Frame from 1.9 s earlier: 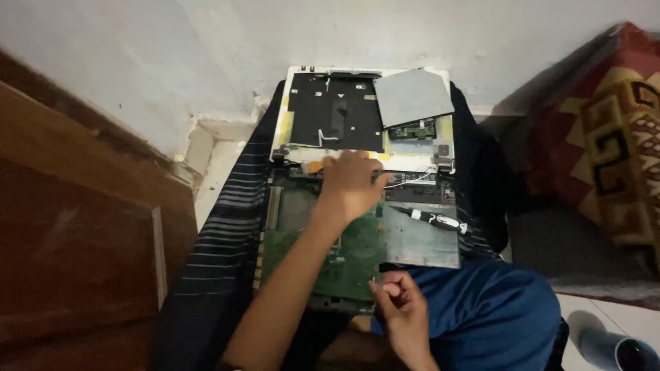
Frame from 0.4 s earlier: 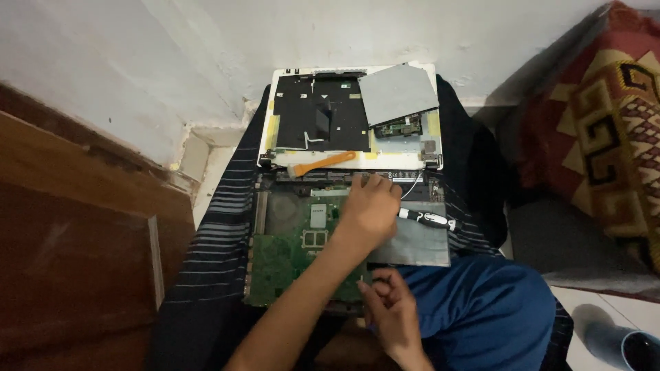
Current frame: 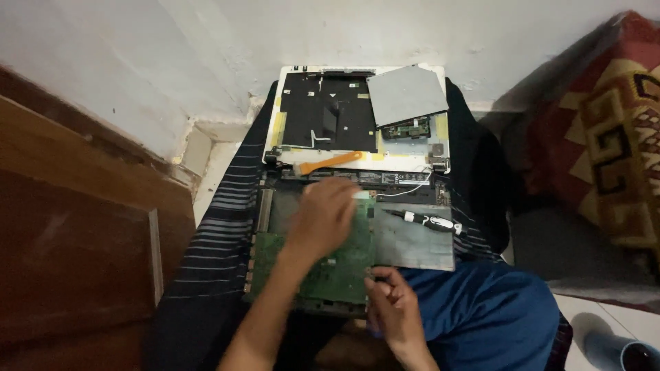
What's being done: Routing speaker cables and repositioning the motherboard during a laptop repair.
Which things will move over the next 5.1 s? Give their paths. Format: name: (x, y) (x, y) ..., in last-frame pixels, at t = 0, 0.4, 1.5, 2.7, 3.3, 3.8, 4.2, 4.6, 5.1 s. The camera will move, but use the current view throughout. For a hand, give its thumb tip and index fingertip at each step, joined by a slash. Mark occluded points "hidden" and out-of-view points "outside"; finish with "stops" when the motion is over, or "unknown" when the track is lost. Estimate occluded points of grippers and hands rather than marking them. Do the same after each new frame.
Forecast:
green ASUS motherboard: (320, 250) (317, 257) (310, 250) (317, 250) (316, 256) stops
left hand: (352, 201)/(360, 190) (257, 238)/(252, 225) (301, 210)/(302, 187) (319, 293)/(332, 255) (310, 300)/(333, 267) (325, 304)/(337, 273) (328, 301)/(336, 283) (321, 304)/(340, 286) (326, 300)/(338, 281)
right hand: (369, 281)/(369, 279) (374, 284)/(373, 289) (362, 287)/(362, 279) (391, 204)/(388, 199) (389, 208)/(376, 188) (384, 213)/(374, 197) (380, 215)/(367, 199) (380, 218)/(368, 197) (386, 214)/(370, 197)

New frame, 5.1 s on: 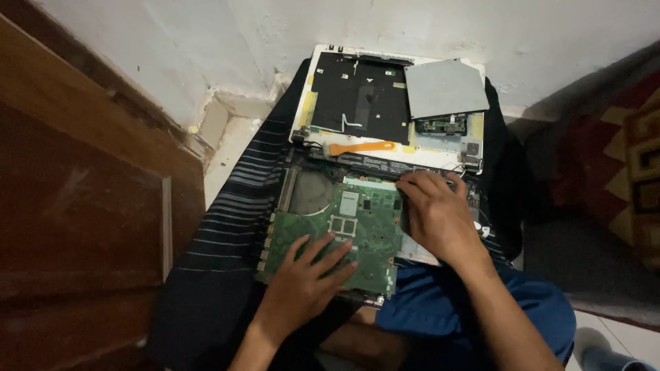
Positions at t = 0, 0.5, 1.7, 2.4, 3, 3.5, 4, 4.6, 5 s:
left hand: (343, 283)/(357, 265) (345, 286)/(356, 266) (299, 291)/(257, 245) (310, 289)/(258, 245) (305, 292)/(253, 242) (307, 290)/(256, 242) (305, 273)/(263, 241) (280, 245)/(268, 237) (278, 242)/(269, 234)
right hand: (412, 204)/(398, 186) (384, 188)/(381, 156) (359, 202)/(373, 154) (357, 200)/(372, 154) (357, 198)/(373, 156) (358, 199)/(373, 157) (354, 203)/(362, 155) (355, 200)/(363, 158) (357, 198)/(364, 158)

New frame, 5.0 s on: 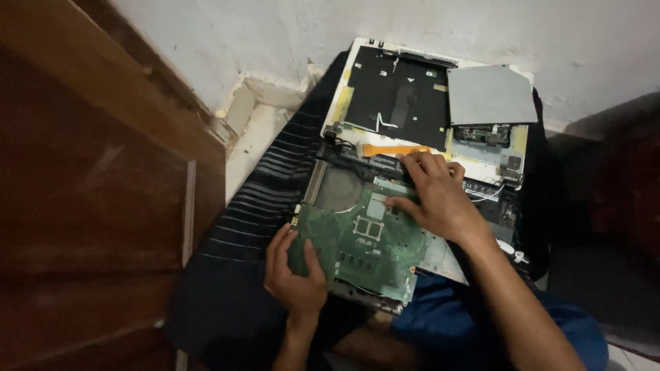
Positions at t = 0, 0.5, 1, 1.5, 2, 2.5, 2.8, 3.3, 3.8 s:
left hand: (304, 240)/(296, 231) (290, 235)/(295, 236) (309, 187)/(292, 215) (306, 190)/(299, 226) (306, 190)/(302, 226) (310, 190)/(292, 227) (313, 189)/(301, 230) (311, 219)/(317, 222) (312, 217)/(305, 236)
right hand: (387, 202)/(398, 162) (389, 201)/(399, 161) (387, 202)/(397, 164) (386, 202)/(400, 161) (372, 240)/(399, 183) (396, 285)/(408, 307) (391, 277)/(407, 310) (386, 278)/(416, 307) (388, 276)/(418, 304)

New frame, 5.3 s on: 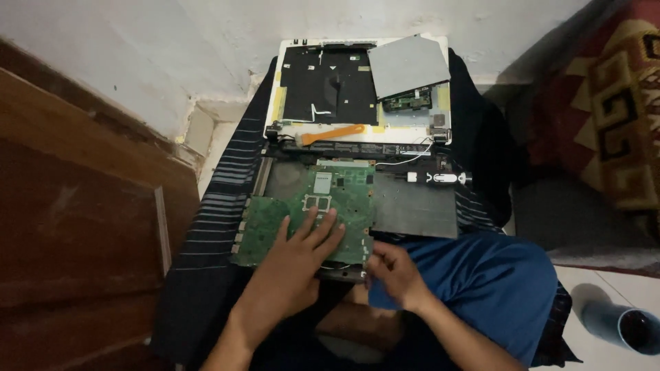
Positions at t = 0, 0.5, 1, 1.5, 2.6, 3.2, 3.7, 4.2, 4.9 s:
black and white screwdriver: (431, 178) (431, 178) (422, 204) (439, 199) (446, 203) (443, 201) (443, 195) (437, 201) (437, 196)
left hand: (310, 272)/(345, 227) (318, 277)/(346, 233) (314, 284)/(342, 237) (374, 225)/(365, 198) (424, 201)/(424, 176) (408, 182)/(411, 189) (309, 103)/(306, 130) (291, 55)/(283, 62) (295, 51)/(295, 56)
right hand: (365, 256)/(356, 262) (364, 264)/(375, 271) (433, 218)/(437, 198) (440, 216)/(446, 197) (459, 217)/(451, 218) (459, 211)/(447, 226) (462, 211)/(458, 232) (453, 218)/(448, 216) (452, 209)/(447, 214)

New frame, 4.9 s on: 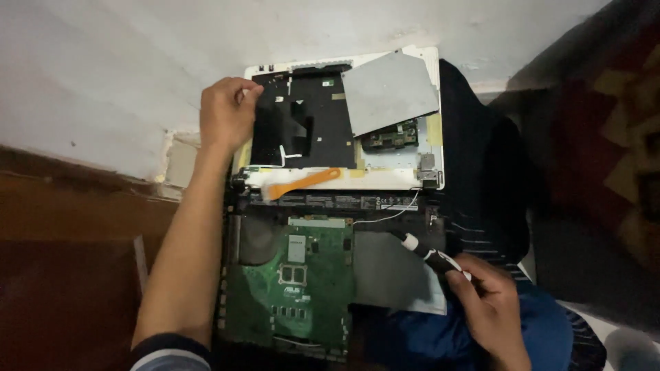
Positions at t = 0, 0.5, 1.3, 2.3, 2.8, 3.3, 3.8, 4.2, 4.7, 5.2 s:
black and white screwdriver: (431, 257) (434, 248) (428, 255) (443, 253) (438, 253) (429, 243) (308, 345) (299, 348) (359, 332) (448, 275)
left hand: (257, 88)/(259, 92) (340, 254)/(346, 240) (361, 254)/(356, 250) (253, 95)/(256, 98) (257, 81)/(260, 92) (236, 263)/(222, 249) (229, 297)/(245, 299) (227, 309)/(246, 290) (226, 315)/(247, 291) (248, 308)/(259, 288)
right hand: (451, 271)/(445, 275) (453, 267)/(449, 284) (442, 272)/(436, 279) (463, 269)/(455, 285) (454, 263)/(446, 268) (449, 262)/(446, 273) (318, 364)/(325, 341) (306, 366)/(309, 347) (367, 353)/(368, 334) (461, 300)/(448, 304)

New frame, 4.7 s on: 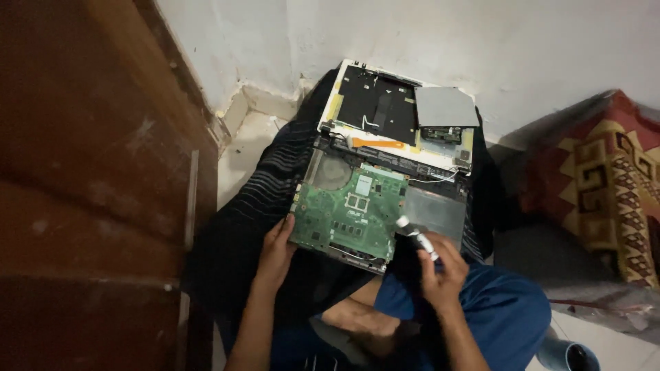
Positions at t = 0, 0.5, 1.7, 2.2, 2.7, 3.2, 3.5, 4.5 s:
black and white screwdriver: (417, 236) (472, 221) (479, 219) (505, 223) (530, 366) (541, 324) (548, 299) outside
dark striped cloth: (239, 232) (239, 232) (280, 275) (282, 278) (298, 280) (301, 279) (305, 280) (343, 285)
left hand: (292, 218)/(302, 211) (304, 222)/(306, 215) (361, 319)/(366, 320) (350, 323)/(347, 327) (379, 311)/(389, 280) (377, 293)/(387, 282) (385, 289)/(393, 281) (452, 244)/(461, 245)
right hand: (423, 249)/(422, 239) (479, 237)/(466, 244) (484, 236)/(467, 240) (504, 238)/(488, 235) (543, 368)/(508, 366) outside (538, 369)/(522, 366) (643, 335)/(630, 361)

